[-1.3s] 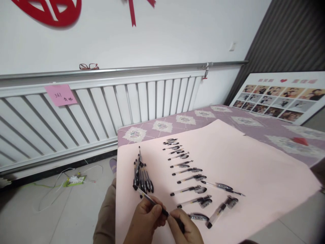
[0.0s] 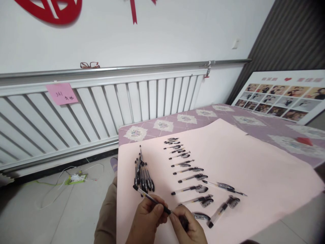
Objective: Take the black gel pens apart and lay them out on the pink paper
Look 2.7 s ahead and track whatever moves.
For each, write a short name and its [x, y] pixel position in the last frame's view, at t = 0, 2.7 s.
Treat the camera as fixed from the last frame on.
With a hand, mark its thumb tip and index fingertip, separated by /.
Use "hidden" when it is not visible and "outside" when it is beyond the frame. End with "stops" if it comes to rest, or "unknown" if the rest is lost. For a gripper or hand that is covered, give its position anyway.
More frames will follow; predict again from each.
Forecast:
black gel pen: [158, 203] [156, 210]
left hand: [163, 205]/[162, 204] [161, 211]/[158, 211]

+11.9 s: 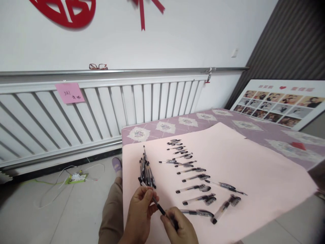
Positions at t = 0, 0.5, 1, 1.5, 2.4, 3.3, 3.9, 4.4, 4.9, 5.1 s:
black gel pen: [155, 201] [155, 200] [154, 199] [154, 199] [172, 207] [174, 188] [170, 177] [167, 171] [170, 170] [170, 169]
black pen cap: [175, 223] [176, 217] [176, 215] [176, 216] [196, 210] [192, 190] [193, 180] [193, 174] hidden hidden
left hand: [152, 189]/[151, 191] [152, 189]/[151, 189] [151, 189]/[151, 188] [151, 189]/[151, 189] [163, 203]/[164, 204] [178, 189]/[181, 190] [179, 179]/[178, 178] [175, 171]/[174, 171] [177, 169]/[175, 170] [177, 170]/[175, 169]
right hand: [162, 214]/[169, 224] [163, 211]/[170, 221] [164, 210]/[165, 212] [167, 207]/[165, 217] [186, 204]/[187, 210] [185, 187]/[186, 189] [197, 183]/[192, 182] [195, 175]/[188, 170] [188, 169]/[183, 168] [187, 169]/[183, 168]

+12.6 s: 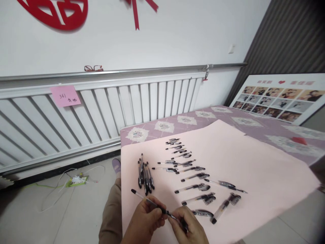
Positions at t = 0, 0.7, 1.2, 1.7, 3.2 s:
black gel pen: [153, 205] [155, 208] [159, 202] [171, 175] [167, 175]
left hand: [164, 207]/[159, 204] [165, 215]/[162, 209] [164, 214]/[161, 204] [158, 214]/[158, 212] [159, 211]/[158, 210]
right hand: [170, 215]/[173, 223] [170, 216]/[167, 218] [174, 208]/[170, 210] [182, 177]/[179, 178] [172, 177]/[168, 177]

